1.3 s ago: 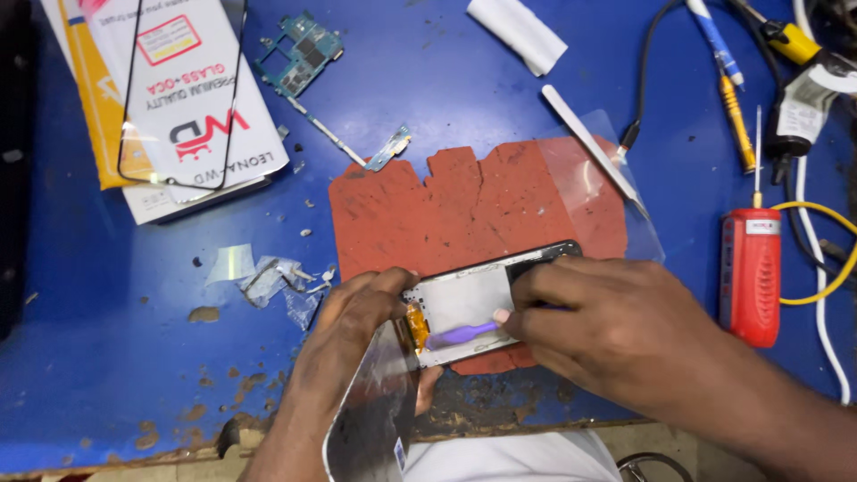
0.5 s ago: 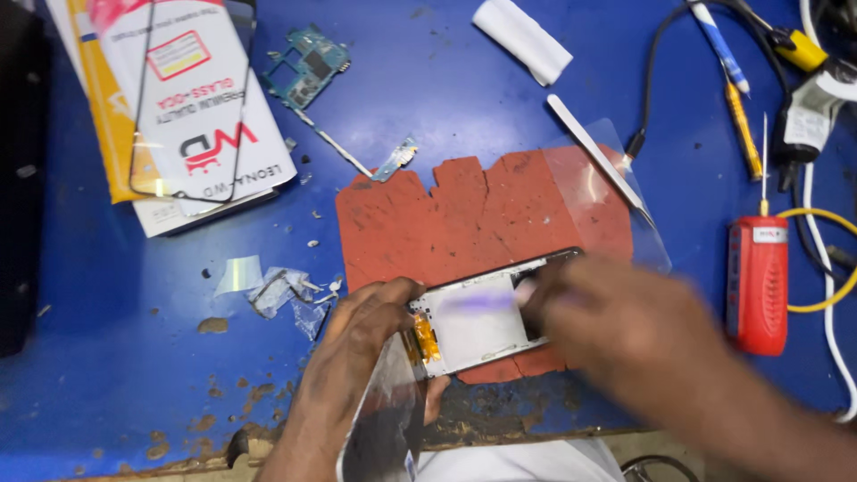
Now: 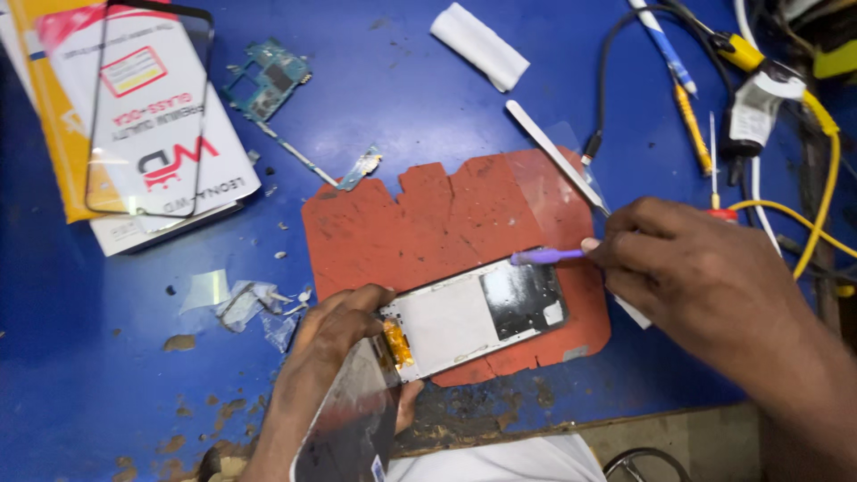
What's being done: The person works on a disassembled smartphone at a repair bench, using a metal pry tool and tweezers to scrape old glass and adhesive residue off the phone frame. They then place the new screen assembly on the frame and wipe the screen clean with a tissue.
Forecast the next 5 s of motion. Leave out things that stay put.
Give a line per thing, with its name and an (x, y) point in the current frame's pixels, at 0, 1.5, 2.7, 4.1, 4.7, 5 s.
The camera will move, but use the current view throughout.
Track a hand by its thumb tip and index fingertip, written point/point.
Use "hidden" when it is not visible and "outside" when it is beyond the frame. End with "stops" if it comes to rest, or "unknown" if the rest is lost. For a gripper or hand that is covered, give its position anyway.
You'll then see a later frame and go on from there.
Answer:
purple toothbrush: (573, 253) (601, 334) (584, 263) (619, 222) (637, 234) (637, 234)
smartphone body frame: (471, 315) (472, 319) (474, 320) (482, 327) (497, 287) (505, 339)
phone screen assembly: (351, 418) (342, 417) (347, 417) (397, 413) (514, 338) (509, 336)
left hand: (417, 373)/(375, 315) (418, 385)/(373, 320) (419, 382)/(375, 318) (427, 403)/(386, 310) (456, 412)/(409, 283) (473, 399)/(431, 257)
right hand: (613, 280)/(613, 266) (638, 360)/(640, 337) (614, 276)/(613, 256) (625, 240)/(637, 213) (592, 419)/(566, 243) (553, 386)/(530, 257)

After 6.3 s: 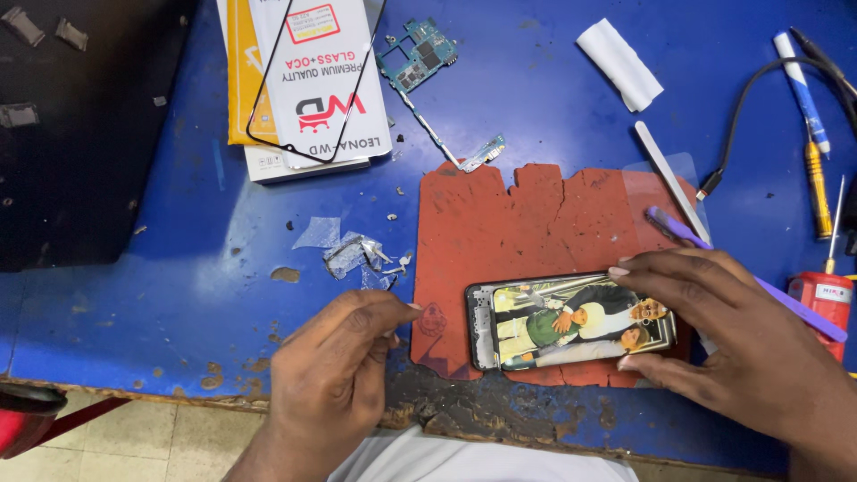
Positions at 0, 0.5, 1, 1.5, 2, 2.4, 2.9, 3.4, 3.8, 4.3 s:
smartphone body frame: (562, 323) (561, 322) (557, 323) (552, 326) (592, 299) (556, 317) (557, 337) (537, 324) (548, 359) (551, 359)
phone screen assembly: (578, 321) (564, 322) (559, 323) (552, 326) (592, 299) (556, 317) (557, 337) (537, 324) (548, 359) (551, 359)
left hand: (382, 325)/(405, 307) (425, 367)/(463, 331) (441, 370)/(471, 337) (449, 369)/(479, 329) (559, 327)/(555, 292) (586, 353)/(581, 276) (571, 317)/(569, 276) (553, 353)/(536, 285) (527, 344)/(529, 306) (540, 343)/(538, 309)
right hand: (629, 371)/(623, 274) (615, 379)/(600, 279) (608, 370)/(593, 281) (606, 374)/(577, 305) (710, 372)/(760, 303) (586, 354)/(581, 317) (588, 365)/(571, 328) (586, 374)/(576, 315) (595, 400)/(595, 315) (544, 401)/(607, 327)

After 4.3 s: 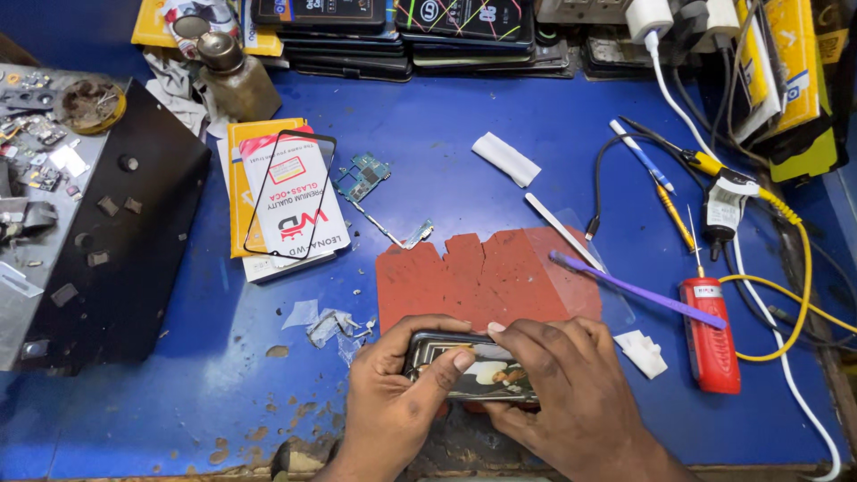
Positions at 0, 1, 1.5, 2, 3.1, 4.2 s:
smartphone body frame: (482, 370) (491, 362) (488, 349) stops
phone screen assembly: (482, 370) (491, 362) (488, 349) stops
rectangular white tissue: (506, 159) (506, 159) (506, 159) (506, 159) hidden (476, 223)
left hand: (466, 355)/(463, 331) (462, 354)/(455, 301) (400, 345)/(374, 287) (315, 378)/(323, 362) outside (287, 358)/(300, 338)
right hand: (487, 408)/(498, 327) (499, 418)/(511, 318) (495, 402)/(495, 302) (528, 229)/(525, 213) outside (450, 210)/(438, 190)

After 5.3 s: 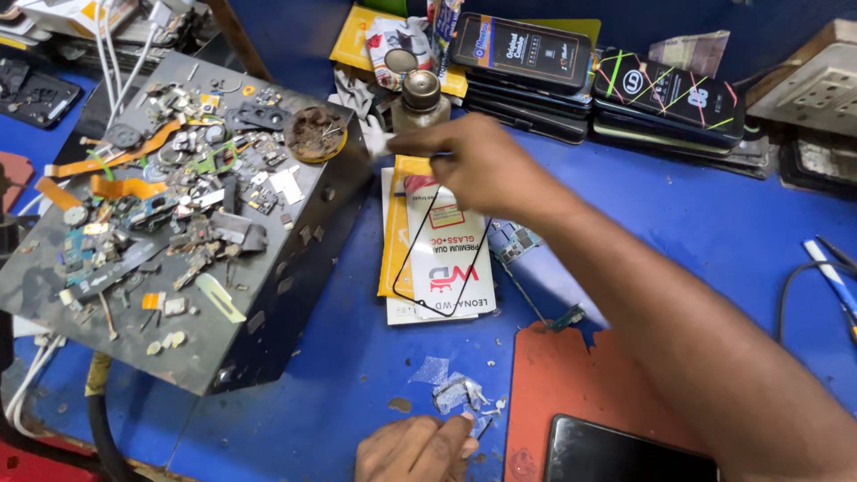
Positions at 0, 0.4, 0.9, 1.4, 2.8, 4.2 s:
crumpled white tissue: (379, 142) (416, 170) outside outside outside outside
metal tweezers: (734, 359) (734, 359) (734, 359) (734, 359) (781, 340) outside
left hand: (476, 433)/(461, 418) (464, 436)/(457, 416) outside/(574, 462) outside outside outside
right hand: (435, 169)/(394, 143) (445, 176)/(434, 156) outside/(634, 462) outside (798, 372)/(809, 363) outside

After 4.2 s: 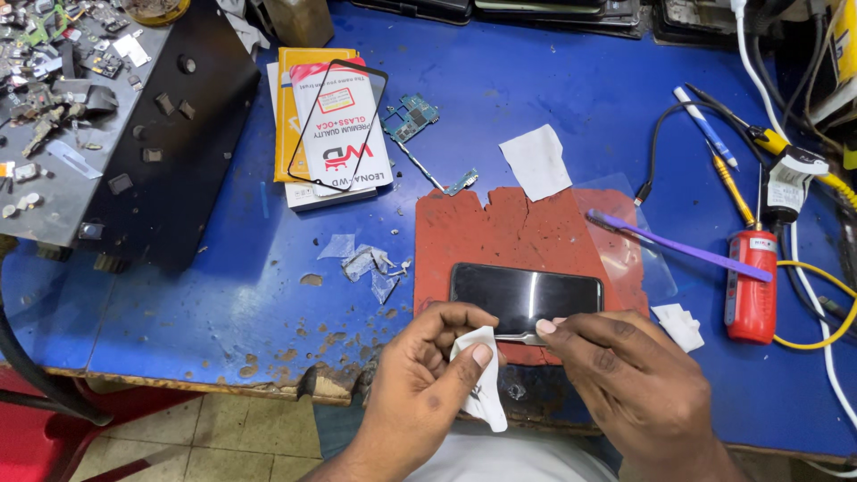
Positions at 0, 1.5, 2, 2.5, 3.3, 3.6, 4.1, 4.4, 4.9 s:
crumpled white tissue: (481, 378) (414, 371) (412, 374) (425, 379) (469, 397) (480, 388) (475, 379) (492, 389) (509, 433)
metal tweezers: (533, 339) (478, 344) (479, 347) (476, 354) hidden hidden hidden hidden hidden
left hand: (484, 352)/(488, 324) (414, 365)/(413, 310) (411, 365)/(411, 307) (426, 375)/(427, 315) (454, 383)/(452, 377) (454, 380)/(460, 367) (464, 375)/(465, 353) (477, 378)/(487, 337) (484, 423)/(491, 409)
right hand: (556, 344)/(549, 319) (502, 361)/(492, 331) (501, 366)/(493, 331) (496, 372)/(490, 343) (501, 409)/(496, 385) (508, 396)/(484, 368) (501, 395)/(491, 357) (518, 400)/(499, 365) (534, 433)/(531, 420)

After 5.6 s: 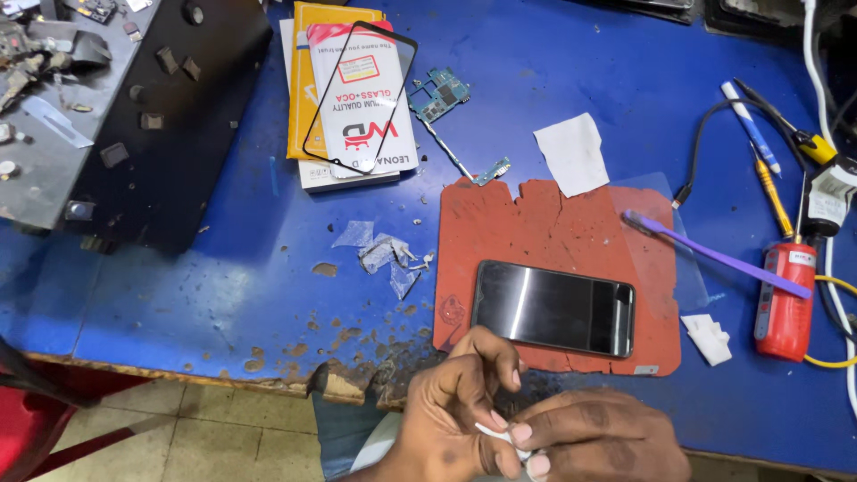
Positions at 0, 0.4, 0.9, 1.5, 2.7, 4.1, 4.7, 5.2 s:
crumpled white tissue: (509, 442) (530, 319) (504, 312) (501, 311) (494, 305) (494, 317) stops
metal tweezers: hidden (611, 343) (577, 338) (572, 336) (563, 334) (552, 360) (551, 356) (559, 353)
left hand: (514, 460)/(484, 425) (439, 328)/(449, 300) (434, 338)/(446, 310) (467, 334)/(446, 238) (466, 342)/(447, 235) (474, 345)/(445, 231) stops
right hand: (536, 476)/(539, 456) (528, 329)/(551, 316) (500, 320)/(524, 307) (494, 316)/(518, 301) (489, 314)/(515, 305) (488, 333)/(495, 313) stops

